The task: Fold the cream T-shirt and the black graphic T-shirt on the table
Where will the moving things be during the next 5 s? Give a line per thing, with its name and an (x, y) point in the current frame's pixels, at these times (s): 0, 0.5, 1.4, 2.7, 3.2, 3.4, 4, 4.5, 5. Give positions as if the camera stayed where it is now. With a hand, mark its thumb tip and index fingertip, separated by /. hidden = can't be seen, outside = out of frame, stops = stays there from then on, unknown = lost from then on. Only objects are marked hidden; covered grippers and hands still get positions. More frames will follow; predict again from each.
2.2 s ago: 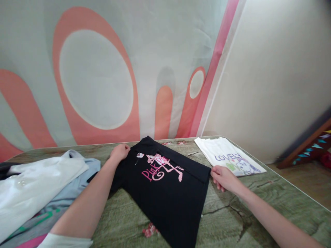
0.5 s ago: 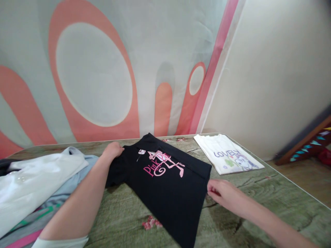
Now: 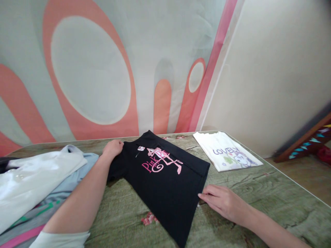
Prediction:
left hand: (123, 143)/(122, 146) (123, 143)/(122, 146) (123, 143)/(122, 146) (124, 149)/(117, 151) (120, 146)/(120, 147) (125, 145)/(124, 142) (201, 238)/(193, 212) (198, 224)/(199, 205) (178, 186)/(173, 170)
right hand: (208, 200)/(201, 200) (207, 202)/(201, 202) (205, 194)/(202, 194) (208, 199)/(203, 199) (210, 190)/(209, 193) (212, 196)/(212, 201) (204, 169)/(202, 163) (204, 172)/(202, 168) (191, 163)/(190, 158)

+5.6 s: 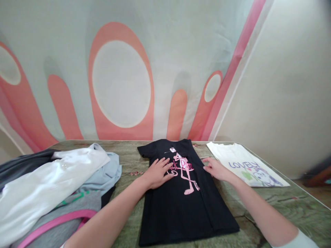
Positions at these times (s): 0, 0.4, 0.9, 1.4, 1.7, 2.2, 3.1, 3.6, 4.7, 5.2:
black T-shirt with pink graphic: (180, 179) (177, 178) (176, 179) (176, 179) (172, 178) (168, 178) stops
left hand: (174, 176)/(174, 164) (155, 161)/(161, 159) (148, 160)/(155, 157) (150, 165)/(145, 164) (144, 162)/(143, 163) (180, 182)/(184, 172) (198, 214)/(198, 207) (204, 247)/(205, 231) (206, 234)/(203, 229) (205, 231)/(206, 226)
right hand: (205, 167)/(202, 163) (194, 157)/(191, 151) (186, 157)/(186, 150) (189, 156)/(190, 158) (188, 172)/(188, 163) (193, 204)/(185, 184) (220, 242)/(216, 238) (219, 240)/(213, 240) (192, 143)/(190, 140) (189, 142)/(190, 144)

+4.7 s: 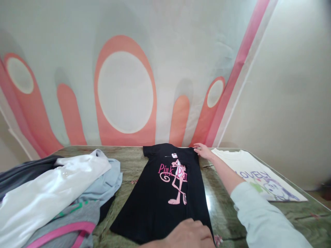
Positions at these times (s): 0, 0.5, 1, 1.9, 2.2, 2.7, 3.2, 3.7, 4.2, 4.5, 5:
black T-shirt with pink graphic: (170, 187) (171, 186) (174, 186) (176, 189) (178, 188) (180, 189) (180, 191) (180, 190) (178, 189) (181, 187) (184, 185)
right hand: (196, 149)/(194, 146) (193, 149)/(194, 151) (194, 148)/(196, 149) (183, 165)/(182, 155) (180, 160)/(179, 154) (173, 162)/(173, 153) outside (140, 247)/(147, 245) (144, 238)/(146, 237) (153, 232)/(161, 233) (174, 224)/(183, 232)

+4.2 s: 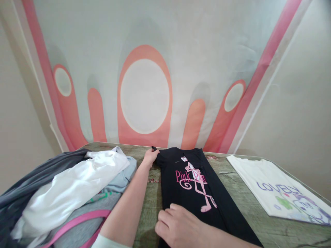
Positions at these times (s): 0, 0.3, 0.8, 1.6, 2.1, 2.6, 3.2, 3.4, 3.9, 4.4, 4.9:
black T-shirt with pink graphic: (193, 192) (196, 190) (199, 188) (198, 188) (199, 189) (204, 189) (203, 189) (202, 188) (204, 190) stops
left hand: (159, 152)/(159, 153) (166, 148)/(165, 148) (177, 149)/(179, 146) (173, 156)/(176, 149) (174, 157)/(175, 149) (165, 159)/(171, 154) (164, 159)/(167, 156) (165, 158)/(167, 156) (166, 157)/(165, 155) (166, 158)/(166, 156) (166, 160)/(166, 157)
right hand: (162, 233)/(164, 232) (171, 229)/(179, 231) (191, 226)/(200, 235) (202, 194)/(196, 190) (198, 190)/(199, 176) (209, 197)/(202, 180) (185, 159)/(186, 157) (181, 159)/(183, 156) (185, 158)/(184, 154) stops

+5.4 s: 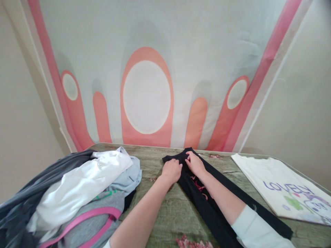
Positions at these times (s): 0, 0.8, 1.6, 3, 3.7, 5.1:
black T-shirt with pink graphic: (208, 190) (212, 191) (216, 196) (195, 193) (194, 191) (193, 191)
left hand: (181, 164)/(179, 162) (184, 170)/(181, 162) (188, 177)/(185, 167) (168, 158)/(168, 152) (168, 153)/(169, 151) (171, 150)/(172, 148)
right hand: (188, 160)/(187, 154) (199, 192)/(195, 182) outside/(235, 237) unknown

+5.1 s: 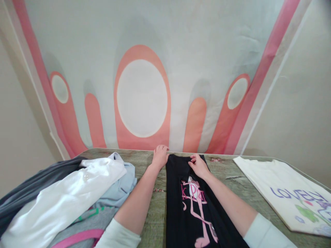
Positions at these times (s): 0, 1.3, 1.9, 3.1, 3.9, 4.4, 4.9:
black T-shirt with pink graphic: (194, 200) (190, 199) (187, 198) (195, 197) (196, 198) (196, 194) (195, 195)
left hand: (169, 155)/(170, 152) (179, 165)/(177, 156) (187, 184)/(188, 171) (165, 192)/(161, 178) (152, 174)/(155, 172) (153, 179)/(156, 179) (160, 181)/(157, 177)
right hand: (191, 163)/(191, 158) (207, 157)/(207, 155) (223, 163)/(225, 166) (251, 196)/(262, 203) (146, 199)/(149, 182) (173, 183)/(179, 179) (180, 186)/(184, 181)

